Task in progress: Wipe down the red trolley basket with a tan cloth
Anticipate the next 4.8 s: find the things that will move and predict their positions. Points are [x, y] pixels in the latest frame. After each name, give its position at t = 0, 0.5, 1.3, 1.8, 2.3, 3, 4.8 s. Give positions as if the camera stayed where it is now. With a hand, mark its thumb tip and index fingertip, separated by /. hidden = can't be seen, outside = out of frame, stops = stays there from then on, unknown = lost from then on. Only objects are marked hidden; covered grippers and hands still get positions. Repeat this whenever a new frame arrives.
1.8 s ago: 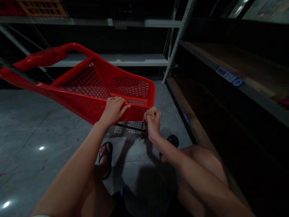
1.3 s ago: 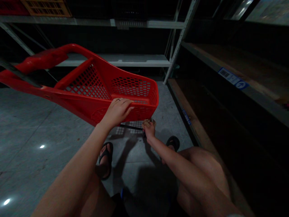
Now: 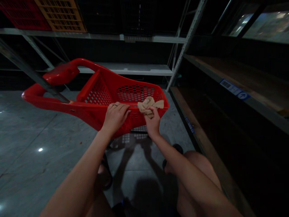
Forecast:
red shopping trolley: [115, 98] [121, 102] [122, 104] [127, 104] [132, 104] [128, 102] [120, 106]
tan cloth: [149, 105] [142, 132] [154, 129] [144, 124] [148, 123] [141, 129] [127, 137]
left hand: [129, 111]/[129, 108] [128, 116]/[132, 110] [123, 115]/[122, 113] [136, 115]/[135, 111] [124, 113]/[128, 105] [124, 109]/[126, 104] [92, 106]/[94, 102]
right hand: [145, 115]/[145, 110] [143, 131]/[142, 130] [155, 127]/[156, 127] [142, 130]/[140, 125] [150, 124]/[149, 121] [143, 128]/[142, 127] [129, 140]/[124, 141]

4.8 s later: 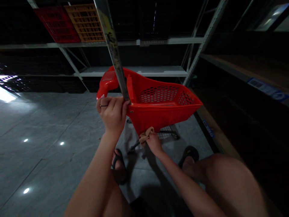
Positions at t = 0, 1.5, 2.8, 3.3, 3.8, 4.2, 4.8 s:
red shopping trolley: [149, 104] [161, 103] [167, 102] [167, 104] [165, 107] [170, 109] [174, 108]
tan cloth: [146, 135] [174, 125] [170, 104] outside [204, 64] [198, 97] [186, 102]
left hand: [126, 103]/[127, 100] [144, 103]/[142, 98] [150, 110]/[147, 108] [166, 117]/[166, 105] [182, 124]/[180, 106] [186, 123]/[183, 112] [162, 111]/[161, 118]
right hand: [148, 138]/[143, 138] [167, 127]/[168, 125] [175, 110]/[168, 105] outside unknown

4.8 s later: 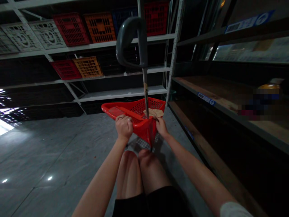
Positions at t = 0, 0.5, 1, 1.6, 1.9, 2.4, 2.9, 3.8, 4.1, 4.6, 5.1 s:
red shopping trolley: [138, 117] [143, 116] [142, 113] [144, 116] [142, 115] [141, 118] [143, 118] [144, 118] [144, 117] [145, 115] [147, 116]
tan cloth: [154, 113] [157, 134] [163, 113] [168, 108] [169, 106] [144, 110] [170, 120] [166, 113] [169, 108] [140, 109] [155, 120]
left hand: [129, 119]/[132, 124] [129, 119]/[133, 125] [144, 117]/[145, 122] [135, 109]/[135, 106] [130, 111]/[127, 116] [130, 113]/[129, 118] [132, 113]/[130, 118] [133, 113]/[131, 118] [133, 113]/[132, 118] [133, 115]/[134, 119] [152, 111]/[153, 109]
right hand: [156, 120]/[151, 115] [154, 141]/[151, 136] [159, 122]/[158, 115] [172, 117]/[165, 106] [173, 115]/[165, 105] [136, 120]/[136, 106] [168, 108]/[165, 109] [165, 120]/[161, 111] [172, 107]/[168, 107] [134, 115]/[133, 111] [155, 128]/[149, 125]

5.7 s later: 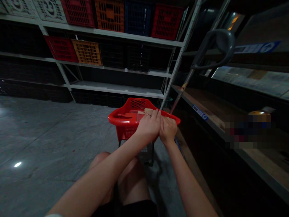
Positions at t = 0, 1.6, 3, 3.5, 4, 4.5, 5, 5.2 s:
red shopping trolley: [138, 119] [131, 117] [129, 117] [125, 120] [119, 120] [126, 114] [128, 109] [128, 109]
tan cloth: [148, 112] [132, 123] [144, 103] [142, 109] [134, 124] [141, 116] [143, 116] [144, 116]
left hand: [158, 121]/[159, 113] [133, 119]/[130, 121] [144, 100]/[146, 99] [143, 108]/[143, 108] [135, 131]/[137, 118] [138, 125]/[144, 118] unknown
right hand: [160, 119]/[156, 117] [150, 108]/[150, 106] [151, 103]/[151, 99] [151, 103]/[151, 99] [147, 111]/[142, 110] [148, 110]/[150, 114] [147, 106]/[147, 106] [147, 107]/[146, 106]

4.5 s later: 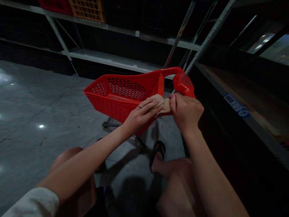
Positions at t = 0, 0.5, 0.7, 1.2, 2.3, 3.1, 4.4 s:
red shopping trolley: [135, 98] [138, 90] [139, 90] [140, 89] [138, 88] [139, 91] [147, 94]
tan cloth: [159, 104] [158, 102] [158, 102] [138, 125] [145, 98] [118, 93] [133, 100]
right hand: [171, 95]/[171, 102] [168, 89]/[165, 88] [167, 90]/[164, 88] [157, 98]/[153, 88] [153, 103]/[152, 91] [152, 98]/[153, 94] [160, 97]/[160, 97]

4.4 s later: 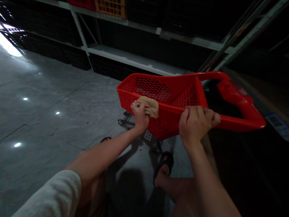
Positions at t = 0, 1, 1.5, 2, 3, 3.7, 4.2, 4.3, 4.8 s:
tan cloth: [148, 107] [122, 102] [125, 98] [130, 108] [145, 104] [157, 127] [162, 132] [161, 132] [153, 124]
left hand: [146, 112]/[149, 108] [120, 102]/[121, 98] [123, 98]/[124, 96] [130, 106]/[130, 106] [147, 103]/[145, 102] [159, 125]/[159, 125] [162, 135]/[165, 133] [160, 136]/[163, 134] [147, 123]/[151, 121]
right hand: [186, 110]/[184, 110] [188, 115]/[187, 112] [183, 113]/[182, 109] [184, 113]/[182, 109] [184, 115]/[182, 107] [186, 117]/[182, 107] [188, 119]/[183, 107] [188, 118]/[183, 108] [176, 114]/[176, 106]

